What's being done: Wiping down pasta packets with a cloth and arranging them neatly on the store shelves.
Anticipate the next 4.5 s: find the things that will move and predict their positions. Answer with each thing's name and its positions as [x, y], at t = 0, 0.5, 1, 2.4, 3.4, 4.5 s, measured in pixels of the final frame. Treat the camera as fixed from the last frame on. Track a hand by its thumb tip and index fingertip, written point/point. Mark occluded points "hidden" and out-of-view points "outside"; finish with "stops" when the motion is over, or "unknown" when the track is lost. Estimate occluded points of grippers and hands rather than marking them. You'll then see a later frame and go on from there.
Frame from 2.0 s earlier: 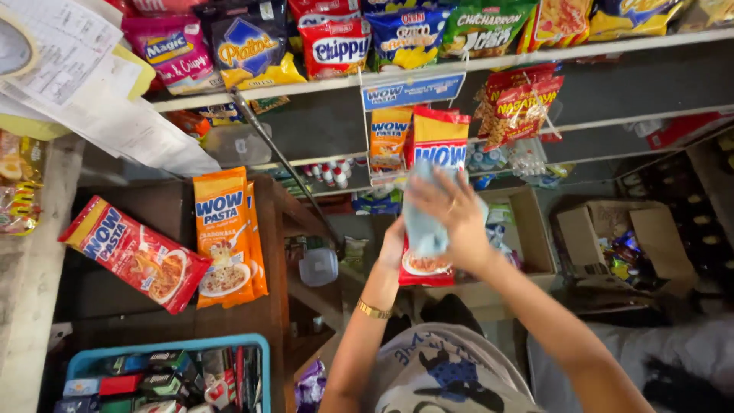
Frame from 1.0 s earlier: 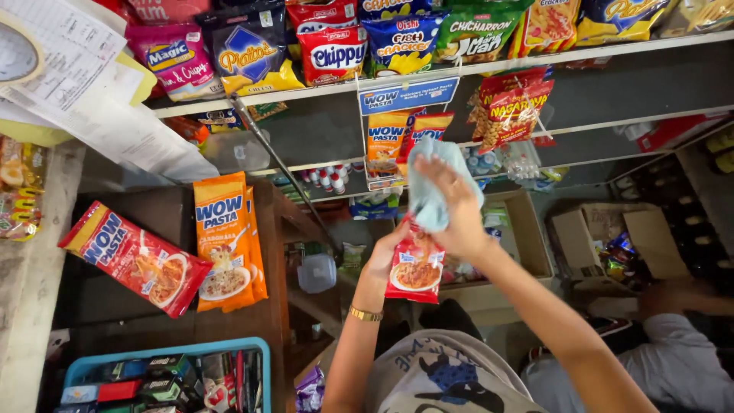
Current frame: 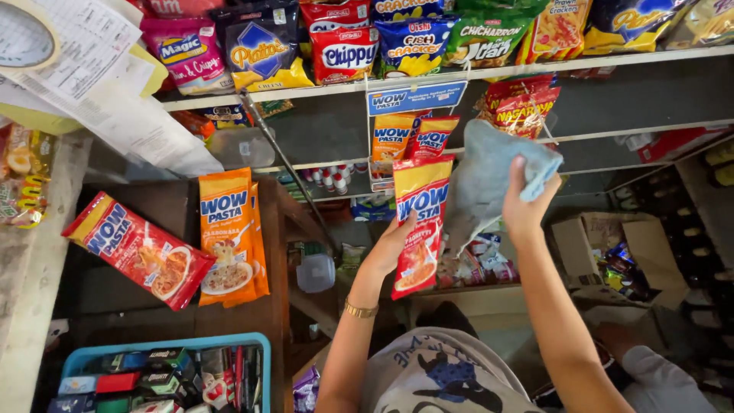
light blue cloth: [495, 174] [423, 232] [425, 211] [463, 193] [444, 217] [432, 193]
red Wow Pasta spaghetti packet: [420, 226] [408, 211] [405, 193] [433, 186] [428, 197] [404, 181]
left hand: [416, 214]/[429, 208] [387, 191]/[420, 188] [389, 190]/[402, 180] [427, 207]/[418, 172] [393, 186]/[421, 173] [382, 164]/[390, 141]
right hand: [512, 160]/[512, 162] [406, 271]/[408, 220] [406, 238]/[402, 193] [427, 197]/[452, 157] [406, 240]/[408, 186] [423, 208]/[425, 175]

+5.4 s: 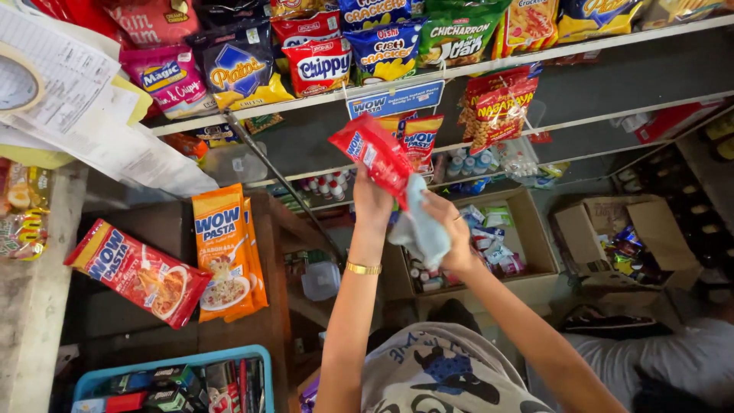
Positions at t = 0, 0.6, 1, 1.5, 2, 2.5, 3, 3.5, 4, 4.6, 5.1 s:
light blue cloth: [421, 227] [482, 202] [422, 210] [414, 232] [449, 221] [418, 206] [421, 221] [417, 187] [459, 175] [420, 236] [424, 172]
red Wow Pasta spaghetti packet: [381, 163] [384, 167] [415, 192] [384, 185] [394, 188] [422, 212] [410, 219] [416, 233] [407, 224] [386, 167] [421, 199]
left hand: [358, 161]/[374, 145] [379, 173]/[388, 166] [403, 196]/[424, 189] [372, 182]/[406, 179] [376, 188]/[400, 186] [402, 216]/[417, 207] [387, 205]/[407, 198] [415, 236]/[418, 206] [400, 217]/[410, 205] [369, 169]/[404, 160] [405, 187]/[425, 177]
right hand: [415, 239]/[422, 204] [480, 195]/[487, 187] [415, 227]/[413, 182] [409, 261]/[390, 225] [446, 225]/[451, 192] [410, 227]/[409, 185] [403, 268]/[398, 215] [404, 222]/[410, 170] [465, 154]/[470, 137] [414, 270]/[398, 241] [414, 191]/[418, 154]

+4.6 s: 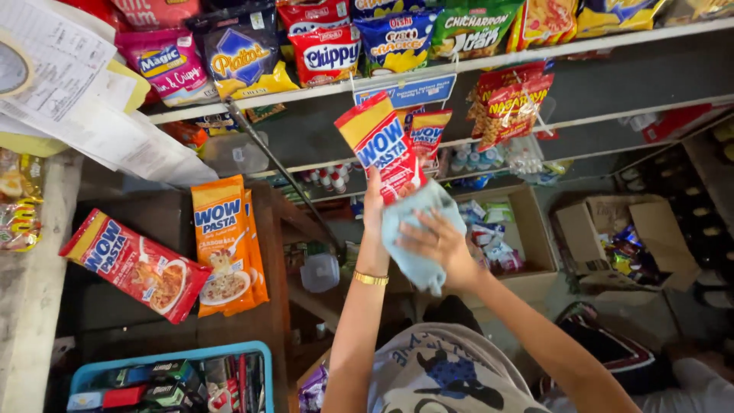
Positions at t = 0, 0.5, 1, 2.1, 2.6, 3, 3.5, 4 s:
light blue cloth: [422, 235] [428, 170] [440, 239] [583, 172] [525, 177] [530, 180] [518, 196] [547, 204]
red Wow Pasta spaghetti packet: [388, 163] [423, 196] [408, 170] [492, 182] [497, 151] [508, 156] [490, 147] [477, 140]
left hand: [370, 164]/[407, 155] [407, 183]/[428, 173] [390, 169]/[424, 160] [471, 186]/[476, 176] [481, 158]/[504, 154] [493, 169]/[502, 158] [467, 155]/[489, 158] [455, 140]/[472, 131]
right hand: [416, 269]/[400, 239] [417, 188]/[422, 151] [429, 257]/[428, 233] [582, 166]/[601, 161] [501, 200]/[510, 158] [502, 208]/[515, 160] [500, 229]/[495, 187] [539, 220]/[549, 190]

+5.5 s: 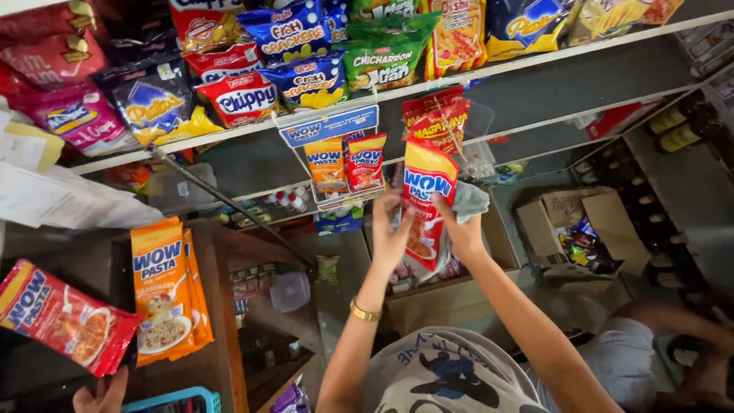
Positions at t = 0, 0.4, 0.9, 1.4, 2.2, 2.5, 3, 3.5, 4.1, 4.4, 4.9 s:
light blue cloth: [464, 209] [435, 229] [400, 216] [395, 194] [389, 191] [388, 197] [385, 195] [395, 191] [274, 235] [185, 314] [154, 337]
red Wow Pasta spaghetti packet: [425, 203] [401, 224] [381, 172] [382, 161] [385, 157] [381, 161] [377, 151] [370, 142] [357, 158] stops
red Wow Pasta spaghetti packet: [67, 318] [67, 318] [67, 318] [67, 318] [67, 318] [67, 318] [67, 318] [67, 318] [67, 318] [67, 318] [32, 359]
left hand: [412, 209]/[401, 197] [385, 226]/[379, 221] [364, 182]/[362, 183] [366, 166]/[364, 159] [369, 160]/[367, 162] [362, 166]/[358, 165] [360, 160]/[358, 146] [356, 161]/[351, 147] [220, 235]/[218, 229] [70, 365]/[42, 377] [90, 359]/[81, 367]
right hand: [436, 197]/[439, 189] [404, 225]/[413, 206] [390, 192]/[411, 162] [384, 181]/[395, 163] [385, 182]/[399, 155] [379, 187]/[396, 155] [376, 175]/[387, 152] [386, 174]/[391, 162] [272, 230]/[273, 205] [161, 297]/[163, 258] [125, 335]/[109, 317]

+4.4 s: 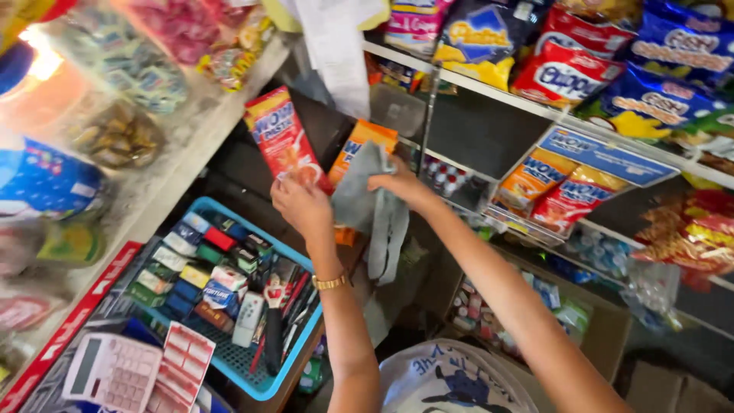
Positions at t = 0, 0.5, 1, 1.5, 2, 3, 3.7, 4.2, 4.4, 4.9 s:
light blue cloth: [372, 206] [357, 207] [525, 252] [625, 322] [635, 249] [600, 269] [582, 230] [544, 285] [577, 278] [619, 241]
red Wow Pasta spaghetti packet: [284, 146] [281, 158] [484, 153] [558, 189] [567, 254] [564, 277] [546, 235] [528, 189] [534, 190] [541, 249]
left hand: [308, 182]/[292, 177] [308, 186]/[299, 186] [483, 226]/[493, 185] [565, 213]/[573, 203] [571, 270]/[586, 248] [538, 290]/[582, 276] [547, 227]/[567, 229] [518, 176]/[564, 178] [525, 182]/[572, 178] [557, 231]/[578, 234]
right hand: [372, 182]/[386, 156] [347, 191]/[342, 170] [524, 247]/[530, 187] [632, 317]/[660, 288] [599, 247]/[665, 223] [596, 245]/[603, 234] [552, 241]/[597, 204] [533, 295]/[527, 283] [550, 283]/[588, 262] [624, 208]/[683, 175]

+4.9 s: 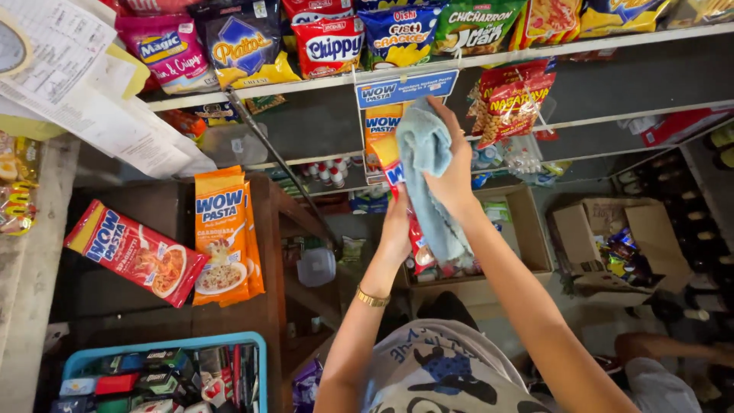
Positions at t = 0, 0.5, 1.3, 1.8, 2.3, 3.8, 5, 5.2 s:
light blue cloth: [429, 172] [429, 213] [458, 204] [425, 177] [436, 212] [412, 157] [400, 205] [407, 213]
red Wow Pasta spaghetti packet: [405, 204] [376, 160] [381, 169] [425, 220] [417, 193] [404, 184] [374, 176] [389, 172]
left hand: [400, 186]/[418, 178] [358, 155]/[382, 146] [360, 168]/[388, 154] [414, 202]/[432, 193] [398, 194]/[429, 188] [381, 162]/[402, 154] [356, 171]/[384, 157] [358, 179]/[396, 163]
right hand: [416, 146]/[432, 101] [415, 214]/[434, 173] [439, 211]/[465, 167] [400, 184]/[425, 130] [411, 224]/[433, 186] [404, 177]/[409, 151] [397, 226]/[394, 182] [392, 240]/[399, 185]

